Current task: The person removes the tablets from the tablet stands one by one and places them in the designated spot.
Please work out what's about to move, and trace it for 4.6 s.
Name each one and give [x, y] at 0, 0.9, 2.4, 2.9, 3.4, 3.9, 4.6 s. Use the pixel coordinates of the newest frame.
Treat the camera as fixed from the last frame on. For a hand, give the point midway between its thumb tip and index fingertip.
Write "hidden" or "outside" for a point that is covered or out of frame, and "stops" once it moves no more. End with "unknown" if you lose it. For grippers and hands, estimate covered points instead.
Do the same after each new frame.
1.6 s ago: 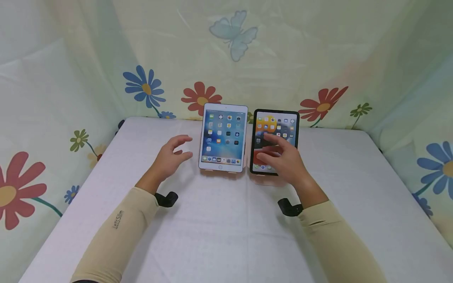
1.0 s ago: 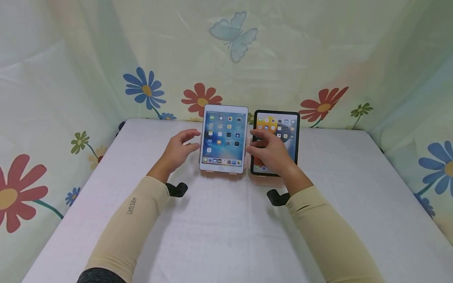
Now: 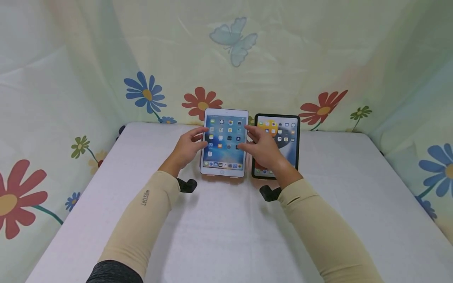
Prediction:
white tablet: [224, 143] [224, 143] [223, 140] [224, 143] [222, 147] [221, 149] [210, 157]
left hand: [218, 135] [221, 135] [217, 133] [218, 134] [217, 137] [215, 138] [203, 147]
right hand: [251, 134] [251, 133] [253, 129] [255, 130] [255, 131] [254, 133] [244, 143]

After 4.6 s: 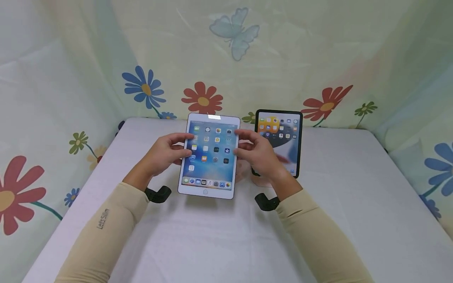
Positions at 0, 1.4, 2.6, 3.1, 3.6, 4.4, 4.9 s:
white tablet: [210, 155] [185, 178] [175, 185] [173, 187] [171, 189] stops
left hand: [203, 144] [179, 168] [170, 175] [168, 177] [166, 179] stops
right hand: [244, 141] [218, 162] [208, 171] [206, 174] [203, 177] stops

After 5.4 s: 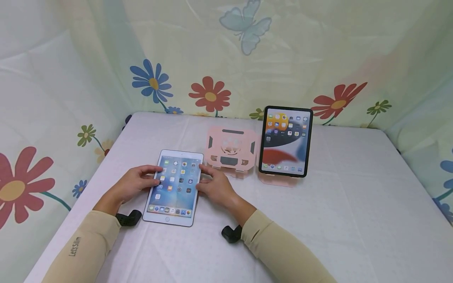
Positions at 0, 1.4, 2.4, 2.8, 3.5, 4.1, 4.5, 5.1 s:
left hand: [172, 176] [170, 175] [169, 174] [169, 173] [173, 171] [199, 153] [223, 147] [248, 135]
right hand: [207, 175] [207, 177] [206, 178] [207, 177] [213, 175] [243, 168] [273, 165] [309, 158]

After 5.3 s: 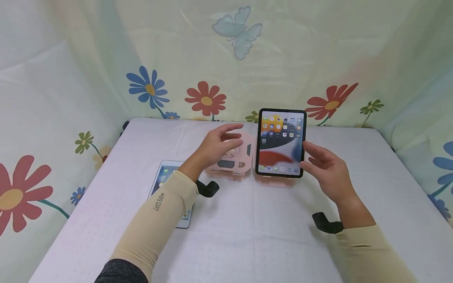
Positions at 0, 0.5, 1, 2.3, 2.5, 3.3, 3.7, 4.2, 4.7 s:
black tablet: [280, 143] [280, 143] [280, 143] [281, 143] [281, 143] [283, 142] [285, 141] [290, 146] [298, 158]
left hand: [252, 133] [260, 129] [268, 124] [277, 124] [277, 123] [279, 122] [280, 121] [282, 123] [288, 132]
right hand: [312, 152] [322, 137] [320, 127] [311, 123] [310, 121] [313, 120] [314, 118] [321, 123] [331, 133]

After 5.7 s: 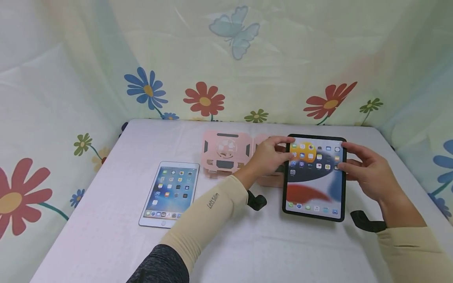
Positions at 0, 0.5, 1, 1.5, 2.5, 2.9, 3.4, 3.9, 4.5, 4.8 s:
black tablet: [315, 178] [320, 186] [324, 192] [330, 197] [338, 202] [340, 204] stops
left hand: [304, 149] [310, 157] [313, 162] [319, 167] [326, 172] [327, 175] [329, 176] [331, 180] [333, 185] [332, 186]
right hand: [348, 152] [354, 161] [356, 167] [361, 172] [367, 178] [368, 180] [371, 182] stops

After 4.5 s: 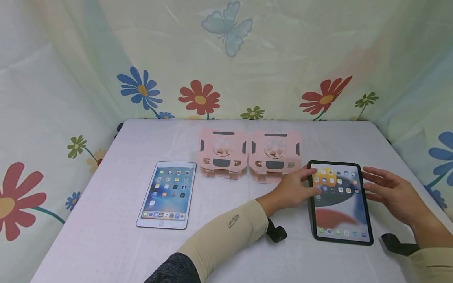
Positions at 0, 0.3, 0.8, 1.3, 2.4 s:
left hand: [329, 181] [329, 181] [324, 180] [322, 181] [321, 183]
right hand: [370, 176] [370, 176] [371, 178] [367, 178] [363, 183]

